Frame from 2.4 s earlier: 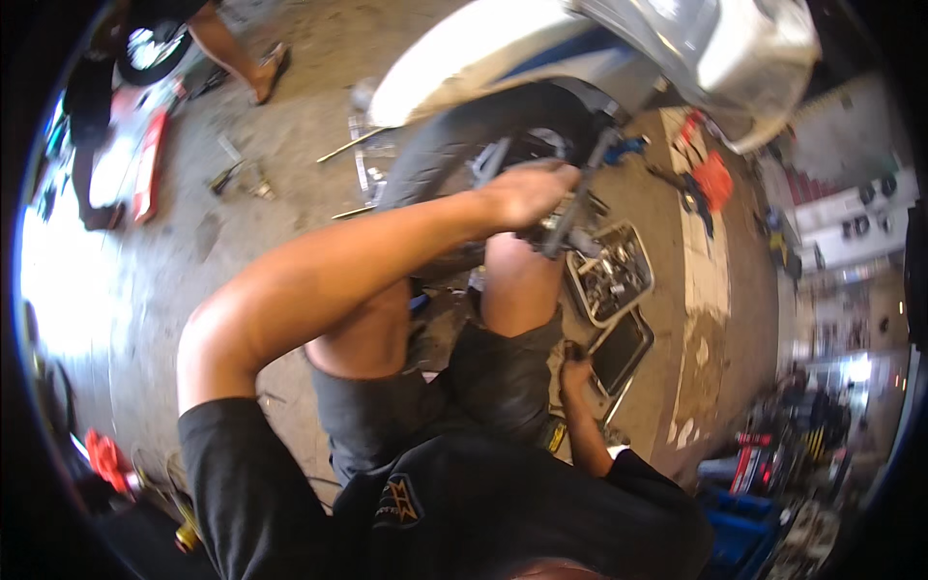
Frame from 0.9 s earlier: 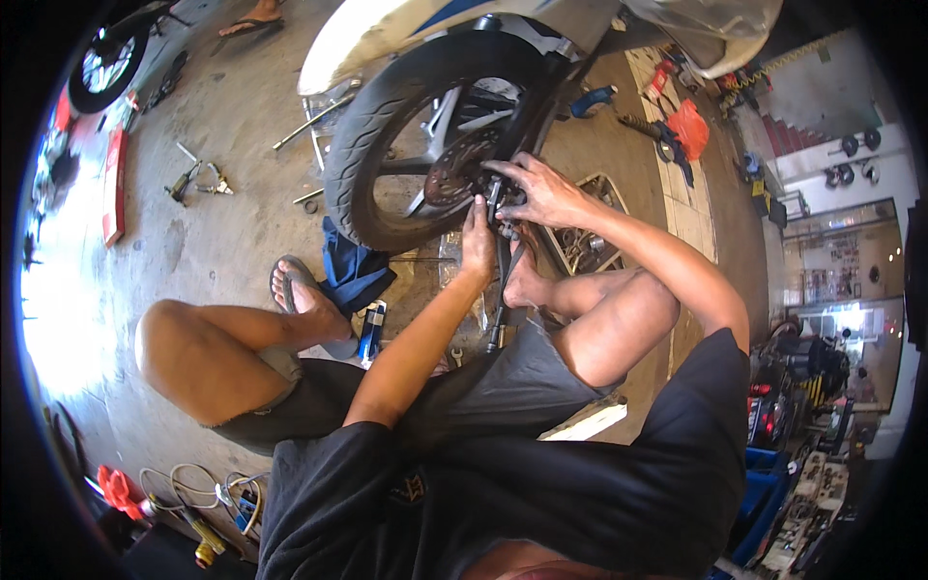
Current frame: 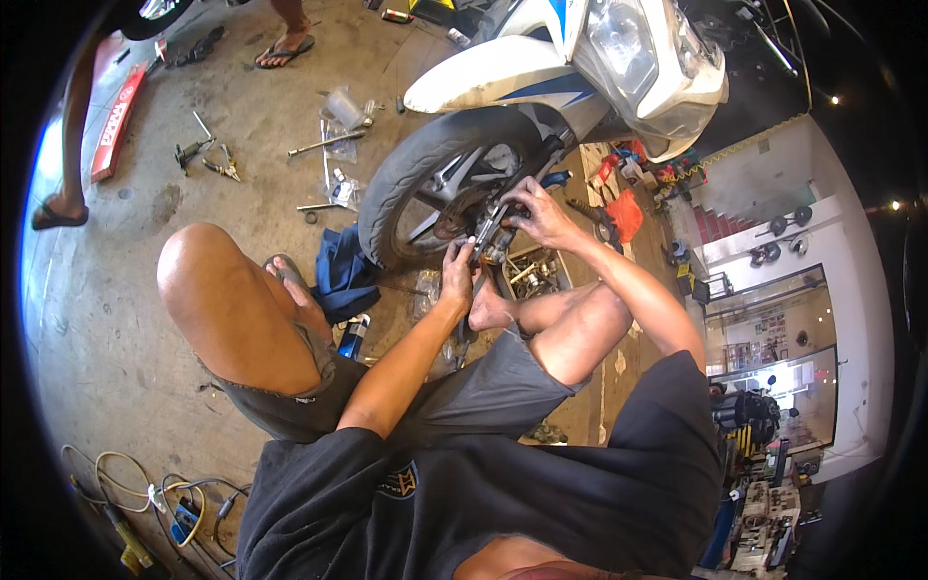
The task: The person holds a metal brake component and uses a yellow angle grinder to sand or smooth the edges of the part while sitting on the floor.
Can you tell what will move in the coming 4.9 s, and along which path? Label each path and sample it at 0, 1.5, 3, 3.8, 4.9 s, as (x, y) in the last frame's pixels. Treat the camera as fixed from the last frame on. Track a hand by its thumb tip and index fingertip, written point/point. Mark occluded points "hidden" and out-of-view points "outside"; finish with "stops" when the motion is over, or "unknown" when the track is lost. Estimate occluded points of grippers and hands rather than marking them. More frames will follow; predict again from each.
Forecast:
cream-backed brake pad: hidden (115, 336) (220, 433) (196, 459) (196, 452)
left hand: (471, 239)/(474, 241) (92, 387)/(104, 366) (216, 439)/(211, 439) (201, 451)/(193, 446) (222, 408)/(219, 401)
right hand: (505, 225)/(502, 202) (504, 233)/(502, 215) (137, 515)/(124, 526) (65, 419)/(58, 400) (169, 373)/(169, 366)

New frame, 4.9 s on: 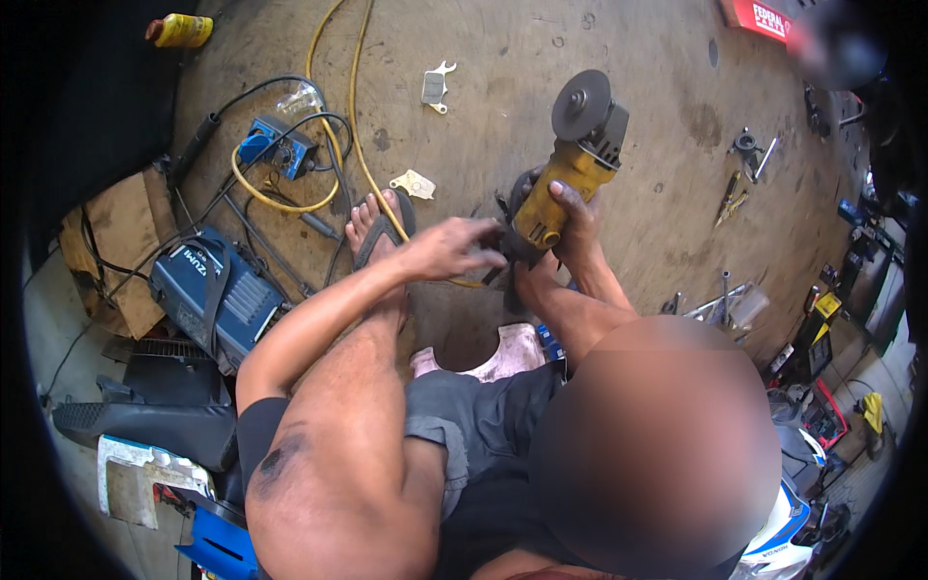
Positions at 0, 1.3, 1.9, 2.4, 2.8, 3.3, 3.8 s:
yellow angle grinder: (570, 177) (529, 176) stops
cream-backed brake pad: (413, 184) (417, 142) (410, 146) (376, 146) (377, 147) (396, 139) (386, 124)
left hand: (500, 264)/(499, 235) (432, 157)/(409, 118) (413, 155)/(400, 128) (366, 140)/(358, 116) (362, 135)/(358, 125) (380, 163)/(378, 146) (395, 144)/(378, 121)
right hand: (550, 186)/(549, 166) (519, 183)/(517, 178) stops

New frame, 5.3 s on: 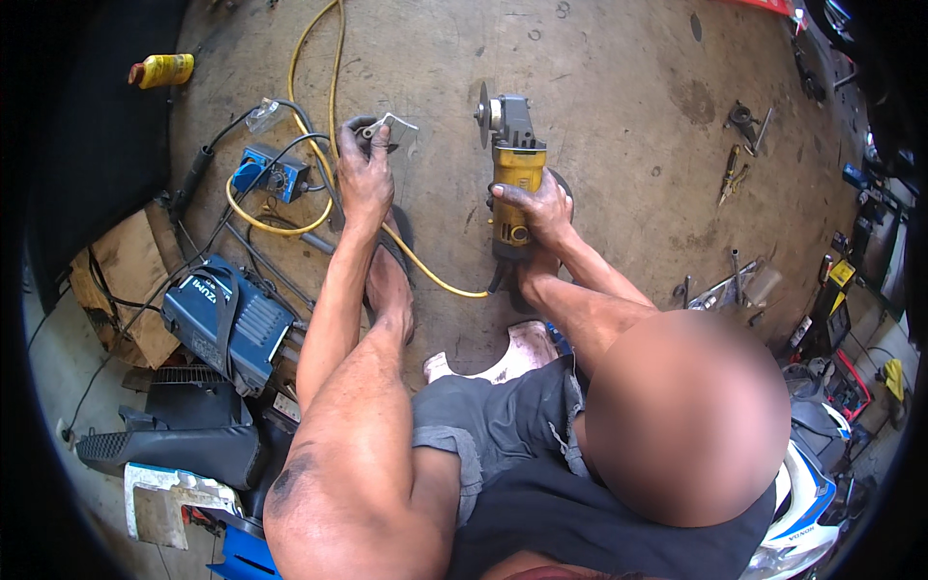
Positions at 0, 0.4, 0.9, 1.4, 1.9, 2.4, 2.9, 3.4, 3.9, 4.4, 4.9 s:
brake pad with forked ear: (397, 133) (397, 142) (386, 145) (364, 154) (357, 150) (354, 141) (343, 153) (424, 160) (425, 163) (407, 165) (386, 152)
left hand: (384, 129)/(369, 118) (406, 147)/(368, 112) (407, 175)/(368, 119) (381, 172)/(346, 138) (353, 164)/(331, 155) (345, 167)/(336, 159) (358, 169)/(332, 154) (414, 181)/(400, 152) (430, 184)/(406, 158) (397, 171)/(399, 161) (380, 166)/(384, 157)

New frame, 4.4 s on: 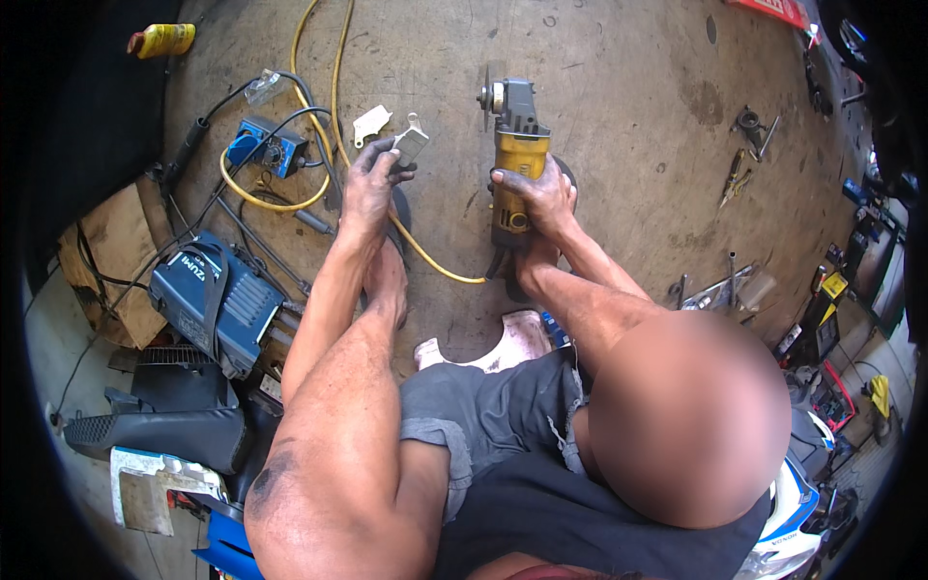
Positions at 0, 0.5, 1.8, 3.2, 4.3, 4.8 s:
yellow angle grinder: (518, 159) (512, 159) (496, 160) stops
brake pad with forked ear: (409, 144) (389, 129) (432, 103) (435, 110) (438, 120) (411, 91)
left hand: (398, 150)/(401, 139) (382, 144)/(387, 134) (425, 122)/(420, 108) (431, 131)/(426, 119) (433, 145)/(425, 132) (408, 110)/(401, 98)
right hand: (492, 175)/(513, 160) (484, 181)/(516, 161) (471, 191)/(508, 156) stops

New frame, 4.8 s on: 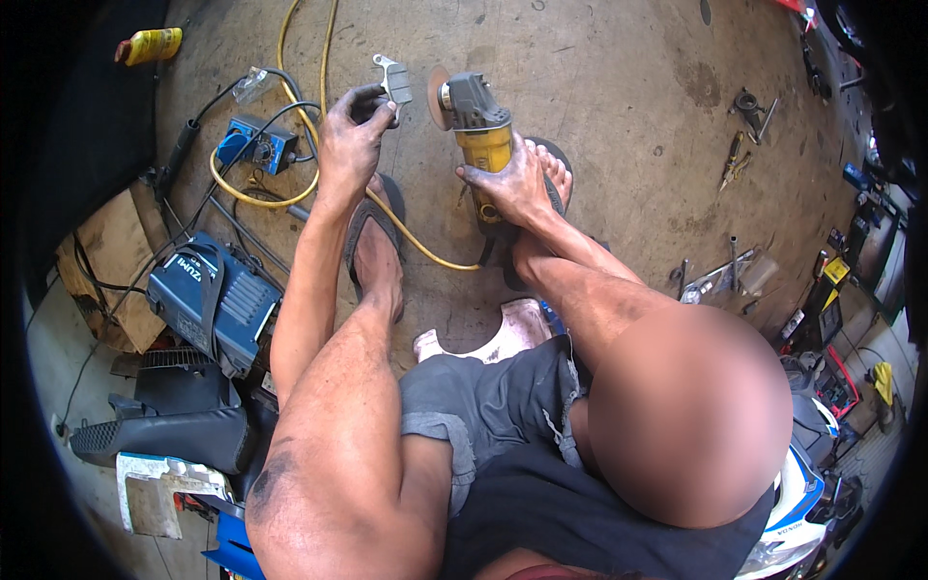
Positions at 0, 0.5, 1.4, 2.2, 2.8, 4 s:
brake pad with forked ear: (396, 83) (401, 63) (417, 77) (418, 85) (412, 66) (417, 95)
left hand: (393, 102)/(386, 90) (398, 81)/(389, 71) (410, 94)/(407, 84) (413, 105)/(410, 91) (405, 83)/(404, 72) (410, 114)/(409, 102)

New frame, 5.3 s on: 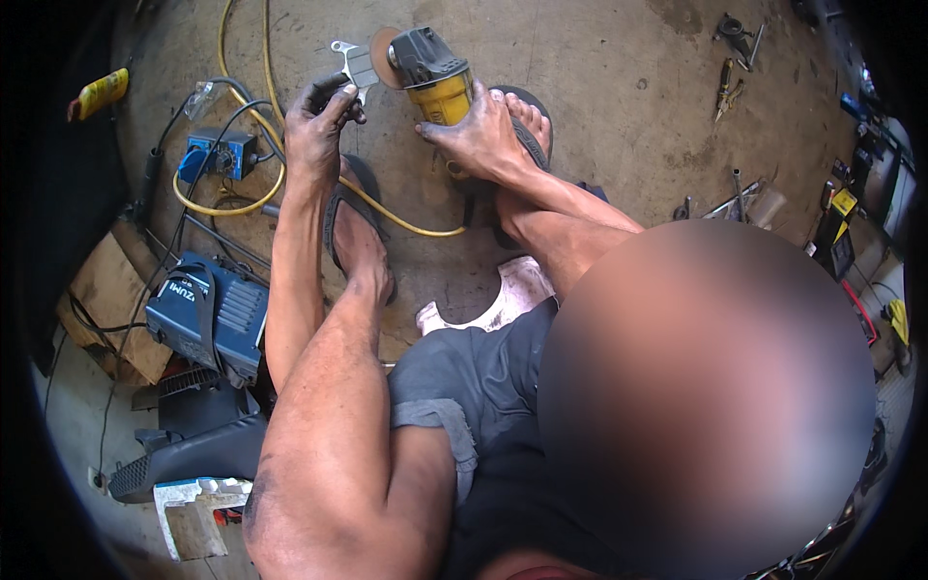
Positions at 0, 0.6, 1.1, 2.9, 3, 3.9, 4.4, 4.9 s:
brake pad with forked ear: (360, 68) (362, 68) (364, 72) (373, 82) stops
left hand: (351, 87)/(349, 77) (355, 88)/(354, 78) (357, 90)/(355, 80) (364, 97)/(363, 89) (364, 98)/(363, 89) (353, 113)/(353, 102) (367, 106)/(361, 91) (367, 105)/(363, 93)

